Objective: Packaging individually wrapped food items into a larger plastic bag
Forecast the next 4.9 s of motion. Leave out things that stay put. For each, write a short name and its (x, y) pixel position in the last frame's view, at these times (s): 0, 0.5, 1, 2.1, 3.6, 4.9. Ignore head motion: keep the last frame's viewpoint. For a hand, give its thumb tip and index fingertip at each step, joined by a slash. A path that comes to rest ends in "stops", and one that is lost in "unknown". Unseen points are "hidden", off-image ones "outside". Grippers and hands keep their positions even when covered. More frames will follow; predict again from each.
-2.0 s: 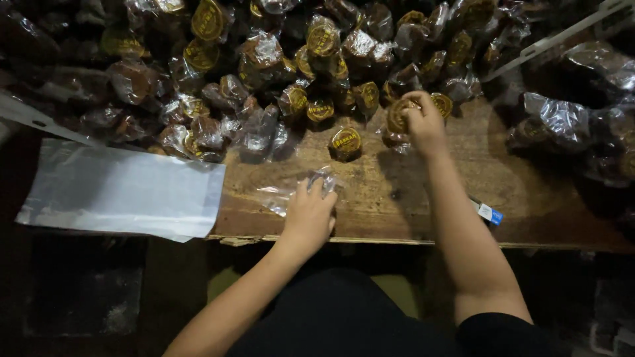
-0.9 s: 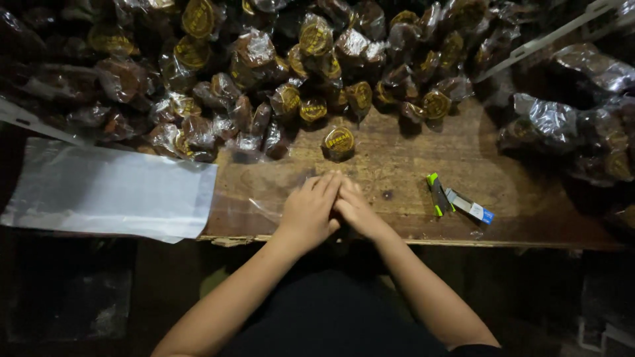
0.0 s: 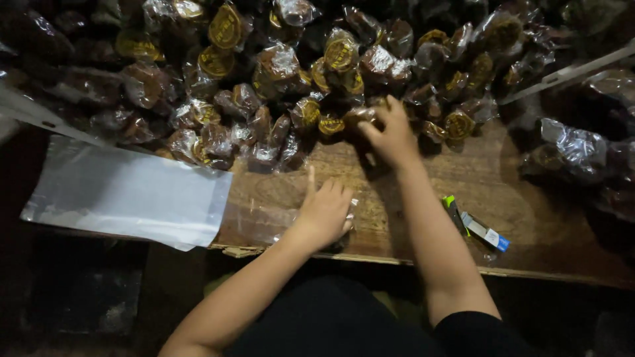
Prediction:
clear plastic bag: (298, 208) (310, 196) (308, 209) (340, 215) (341, 212) (331, 195)
wrapped brown cake with gold label: hidden (304, 225) (302, 223) (306, 202) hidden (294, 185)
wrapped brown cake with gold label: (338, 176) (323, 196) (322, 201) (320, 170) hidden (311, 158)
wrapped brown cake with gold label: (363, 117) (388, 208) (355, 235) (332, 220) hidden (326, 192)
wrapped brown cake with gold label: (457, 126) (457, 126) (457, 126) (457, 126) (453, 123) (433, 207)
left hand: (349, 222)/(347, 195) (373, 230)/(377, 223) (332, 232)/(344, 209) (310, 176)/(307, 169) (335, 223)/(338, 171) (364, 229)/(372, 220)
right hand: (362, 126)/(369, 113) (392, 220)/(397, 204) (355, 228)/(345, 220) (338, 229)/(325, 202) (427, 142)/(434, 124) (436, 218)/(431, 185)

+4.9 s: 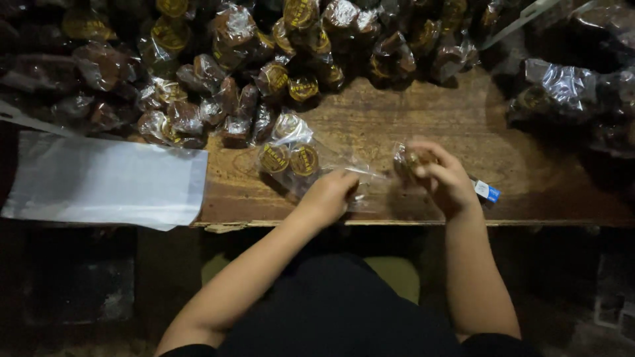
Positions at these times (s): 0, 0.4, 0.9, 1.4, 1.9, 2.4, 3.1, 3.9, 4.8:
clear plastic bag: (313, 164) (304, 167) (307, 167) (307, 168) (307, 168) (312, 173) (323, 179) (307, 171) (314, 175)
wrapped brown cake with gold label: (413, 162) (370, 201) (379, 225) (385, 240) (371, 234) (330, 192) (321, 197) hidden (315, 197)
wrapped brown cake with gold label: (304, 89) (304, 89) (304, 89) (304, 89) (304, 89) (304, 89) (304, 89) (301, 87) (398, 134)
left hand: (349, 195)/(356, 185) (342, 198)/(354, 177) (347, 206)/(341, 204) (330, 208)/(339, 184) (333, 209)/(334, 191) (372, 237)/(388, 218) (335, 194)/(313, 144) (333, 190)/(317, 149) (369, 225)/(371, 222)
right hand: (418, 173)/(410, 141) (376, 199)/(354, 172) (387, 214)/(347, 198) (401, 232)/(347, 211) (381, 219)/(340, 202) (324, 192)/(334, 163) (350, 226)/(335, 209) (282, 99)/(322, 80) (380, 137)/(405, 125)

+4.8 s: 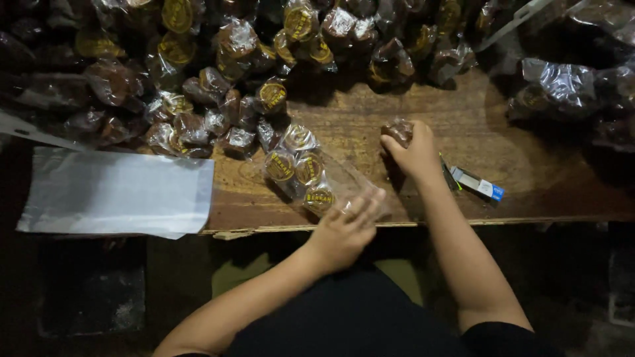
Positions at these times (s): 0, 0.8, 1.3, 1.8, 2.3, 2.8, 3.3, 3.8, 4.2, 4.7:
clear plastic bag: (317, 178) (321, 167) (327, 170) (336, 172) (331, 171) (328, 172) (319, 191) (354, 199) (357, 203) (360, 206)
wrapped brown cake with gold label: (319, 199) (322, 188) (330, 188) hidden hidden hidden hidden hidden hidden hidden
wrapped brown cake with gold label: (399, 136) (360, 169) (342, 161) (329, 153) (330, 150) (334, 155) hidden hidden hidden hidden
left hand: (373, 226)/(375, 224) (356, 209)/(383, 174) (390, 227)/(412, 187) (335, 212)/(346, 162) (340, 187)/(349, 160) (350, 217)/(350, 175) (296, 193)/(303, 168) (359, 203)/(342, 197) (347, 216)/(347, 208) (341, 215)/(340, 204)
right hand: (381, 140)/(406, 127) (370, 169)/(373, 157) (375, 173)/(375, 160) (355, 191)/(343, 167) (355, 205)/(344, 198) (379, 213)/(373, 204) (392, 229)/(395, 202) (367, 203)/(366, 199) (368, 209)/(377, 194) (382, 195)/(370, 197)

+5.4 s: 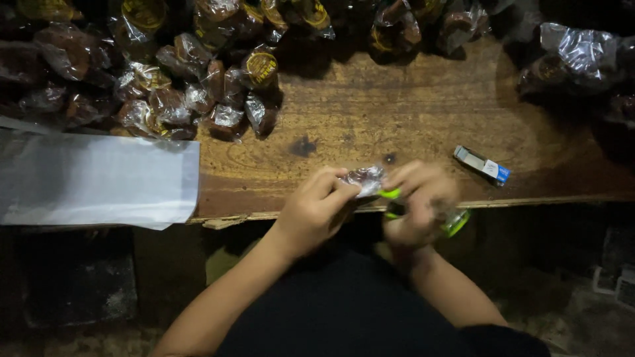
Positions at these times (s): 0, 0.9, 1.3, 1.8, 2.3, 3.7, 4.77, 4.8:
clear plastic bag: (362, 183) (372, 168) (325, 156) (615, 51) hidden hidden hidden hidden
clear plastic bag: hidden hidden hidden hidden hidden (139, 182) (248, 158) (248, 158)
green and black stapler: (425, 208) (419, 188) (403, 153) (412, 159) stops
wrapped brown cake with gold label: hidden hidden hidden hidden hidden (313, 126) (352, 135) (352, 135)
left hand: (354, 201)/(358, 190) (373, 208)/(356, 152) (325, 158)/(296, 134) (249, 174)/(220, 132) (205, 197)/(190, 195) (134, 177)/(140, 177) (291, 200)/(291, 152) (294, 201)/(293, 153)
right hand: (410, 181)/(414, 180) (422, 171)/(408, 174) (384, 157)/(397, 140) outside (139, 156)/(122, 141) (311, 142)/(319, 124) (299, 166)/(294, 165) (300, 158)/(296, 161)

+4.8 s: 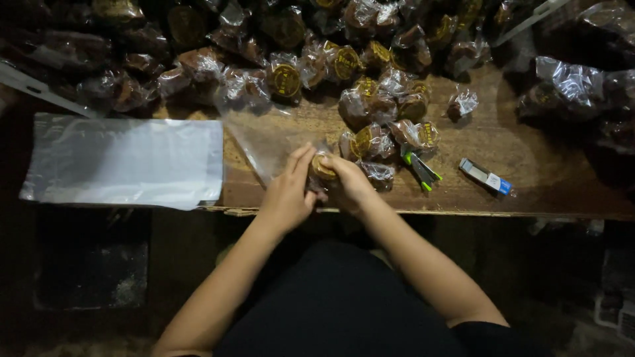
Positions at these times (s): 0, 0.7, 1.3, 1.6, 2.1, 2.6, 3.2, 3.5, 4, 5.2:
clear plastic bag: (273, 154) (289, 148) (290, 150) (286, 150) (282, 145) (272, 152) (281, 156) (281, 156) (281, 155) (329, 166)
wrapped brown cake with gold label: (323, 168) (314, 175) hidden hidden hidden hidden (279, 171) (278, 172) (275, 173) hidden
wrapped brown cake with gold label: (367, 142) (370, 138) (339, 179) (338, 194) hidden hidden (297, 149) (299, 147) (297, 152) (310, 128)
wrapped brown cake with gold label: hidden hidden (375, 141) (375, 141) (375, 141) (356, 145) (361, 151) (344, 169) hidden (322, 174)
left hand: (311, 197)/(314, 152) (310, 194)/(318, 155) (318, 198)/(326, 170) (317, 192)/(323, 158) (328, 181)/(329, 140) (318, 178)/(320, 130) (345, 157)/(347, 143) (312, 168)/(316, 163) (318, 183)/(330, 155) (306, 149)/(294, 113)
right hand: (318, 160)/(313, 163) (365, 131)/(382, 130) (349, 191)/(338, 152) (341, 184)/(322, 180) (329, 179)/(326, 166) (353, 165)/(358, 132) (358, 158)/(371, 130) (345, 180)/(342, 155) (317, 184)/(311, 161) (328, 172)/(325, 145)

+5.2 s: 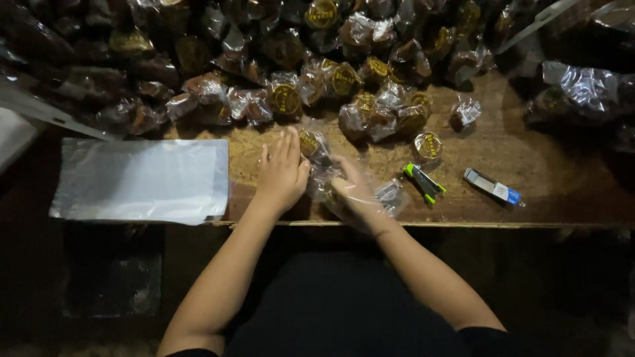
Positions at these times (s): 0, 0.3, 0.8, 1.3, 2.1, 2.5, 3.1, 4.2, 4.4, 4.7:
clear plastic bag: (332, 178) (334, 179) (333, 185) (332, 184) (322, 170) (341, 179) (316, 153) (311, 156) (315, 164) (321, 163)
wrapped brown cake with gold label: (311, 144) (313, 145) (315, 144) (314, 138) hidden hidden (282, 121) (287, 126) (283, 128) (284, 123)
wrapped brown cake with gold label: (325, 186) (327, 185) (324, 190) hidden hidden hidden hidden (310, 147) hidden hidden
wrapped brown cake with gold label: (428, 147) (428, 147) (428, 147) (428, 147) (428, 147) (428, 147) (406, 138) (333, 177) (326, 174) (317, 175)
left hand: (309, 163)/(296, 129) (307, 164)/(303, 132) (308, 158)/(306, 124) (307, 162)/(309, 127) (334, 166)/(328, 135) (344, 181)/(336, 149) (327, 167)/(320, 137) (356, 214)/(378, 186) (310, 184)/(332, 144) (291, 162)/(309, 138)
right hand: (331, 184)/(328, 159) (329, 183)/(330, 162) (325, 191)/(314, 171) (331, 183)/(322, 151) (328, 179)/(334, 180) (397, 211)/(391, 209) (401, 151)/(404, 129) (318, 183)/(330, 155) (320, 179)/(321, 162) (322, 184)/(316, 152)

